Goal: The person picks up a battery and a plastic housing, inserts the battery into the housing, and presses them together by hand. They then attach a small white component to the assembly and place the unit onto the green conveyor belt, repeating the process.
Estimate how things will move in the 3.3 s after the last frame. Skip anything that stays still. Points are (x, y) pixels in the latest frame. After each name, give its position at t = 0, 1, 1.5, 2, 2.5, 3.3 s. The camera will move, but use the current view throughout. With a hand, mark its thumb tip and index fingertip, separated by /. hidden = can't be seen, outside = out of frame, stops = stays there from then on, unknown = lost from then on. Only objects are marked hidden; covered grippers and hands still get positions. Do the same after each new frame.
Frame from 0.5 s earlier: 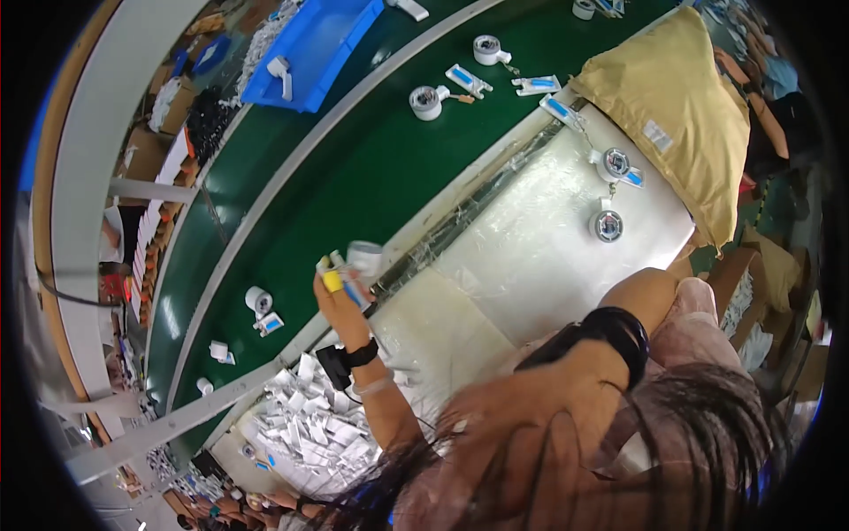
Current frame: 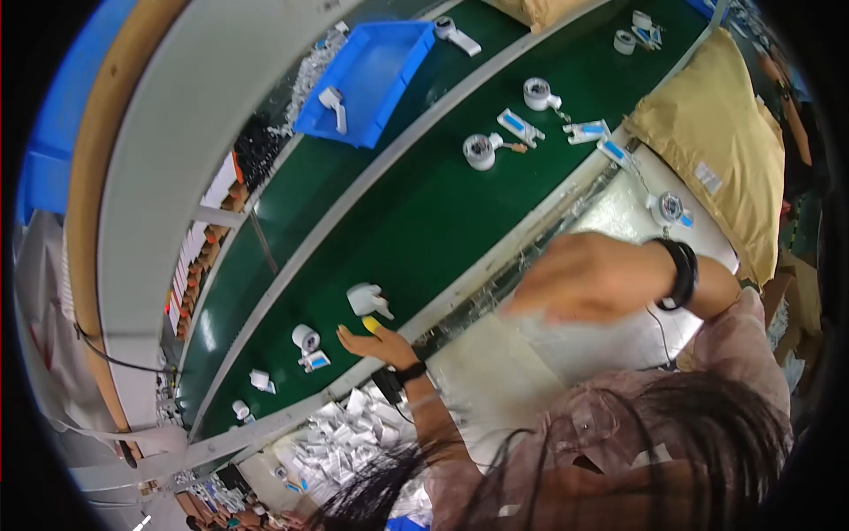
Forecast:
left hand: (366, 323)/(340, 328) (470, 280)/(465, 273) (495, 270)/(478, 259) (495, 275)/(475, 261) (497, 280)/(477, 266) (512, 277)/(485, 262)
right hand: (555, 322)/(519, 313) (461, 51)/(473, 48) (346, 147)/(348, 125) (340, 116)/(357, 113) (365, 58)/(375, 59) (366, 67)/(375, 66)

